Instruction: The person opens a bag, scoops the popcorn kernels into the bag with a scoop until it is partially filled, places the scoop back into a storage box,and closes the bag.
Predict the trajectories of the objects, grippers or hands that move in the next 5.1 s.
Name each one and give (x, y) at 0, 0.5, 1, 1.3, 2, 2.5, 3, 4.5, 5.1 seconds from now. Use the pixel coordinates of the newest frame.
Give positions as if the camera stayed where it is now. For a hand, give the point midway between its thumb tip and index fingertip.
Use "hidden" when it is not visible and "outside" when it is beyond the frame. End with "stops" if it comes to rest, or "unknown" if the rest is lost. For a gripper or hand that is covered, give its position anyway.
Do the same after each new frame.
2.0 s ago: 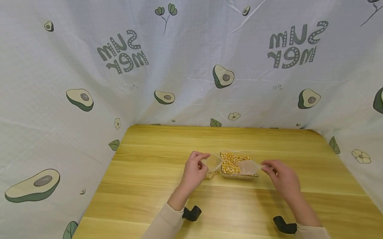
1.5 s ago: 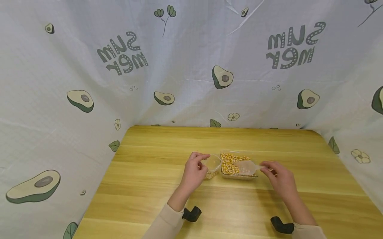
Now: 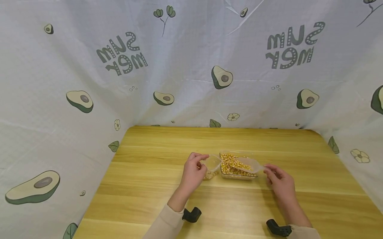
translucent plastic scoop: (248, 165) (249, 165) (250, 161) (248, 159) (239, 157) (234, 158) (230, 158) (229, 159) (244, 154)
right hand: (273, 168) (274, 168) (274, 166) (274, 162) (266, 159) (262, 158) (258, 158) (256, 159) (273, 156)

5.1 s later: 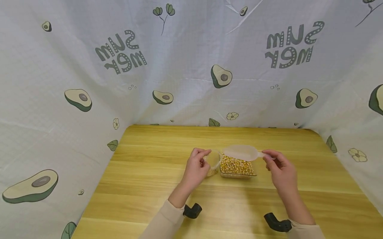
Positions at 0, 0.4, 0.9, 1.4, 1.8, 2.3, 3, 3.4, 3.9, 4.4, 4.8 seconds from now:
translucent plastic scoop: (244, 153) (250, 156) (252, 159) (250, 161) (248, 163) (244, 163) (244, 164) (246, 165) (247, 164) stops
right hand: (272, 155) (277, 158) (278, 161) (274, 164) (269, 164) (265, 166) (267, 167) (268, 168) (270, 167) stops

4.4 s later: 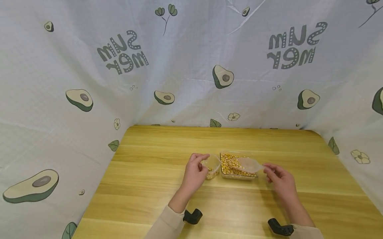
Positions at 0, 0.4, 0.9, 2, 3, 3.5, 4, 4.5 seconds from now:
translucent plastic scoop: (248, 165) (247, 163) (242, 159) (229, 160) (227, 160) (233, 159) (245, 159) (249, 161)
right hand: (272, 167) (272, 166) (267, 161) (255, 161) (253, 162) (261, 159) (274, 161) (277, 164)

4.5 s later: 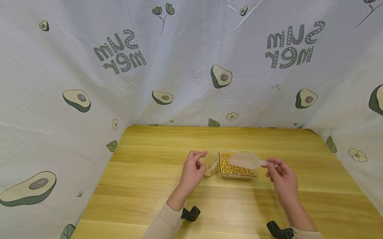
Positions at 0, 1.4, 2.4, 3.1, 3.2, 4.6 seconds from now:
right hand: (274, 163) (270, 166) (265, 167) (267, 168) (267, 168) (272, 165)

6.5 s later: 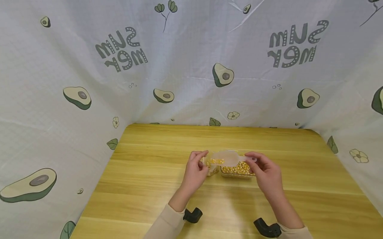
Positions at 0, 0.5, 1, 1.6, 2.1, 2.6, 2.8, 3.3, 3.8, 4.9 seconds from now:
translucent plastic scoop: (227, 158) (227, 158) (227, 159) (230, 159) (241, 157) (249, 161) (249, 164) (250, 165) (246, 166) (241, 164)
right hand: (254, 159) (254, 159) (254, 160) (259, 160) (271, 161) (278, 164) (278, 165) (276, 165) (271, 167) (262, 167)

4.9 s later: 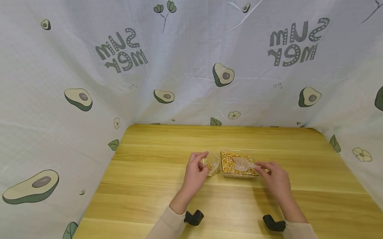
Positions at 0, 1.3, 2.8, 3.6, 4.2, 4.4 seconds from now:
translucent plastic scoop: (242, 164) (243, 164) (246, 163) (245, 158) (234, 158) (231, 158)
right hand: (264, 167) (266, 168) (273, 167) (272, 161) (262, 159) (260, 159)

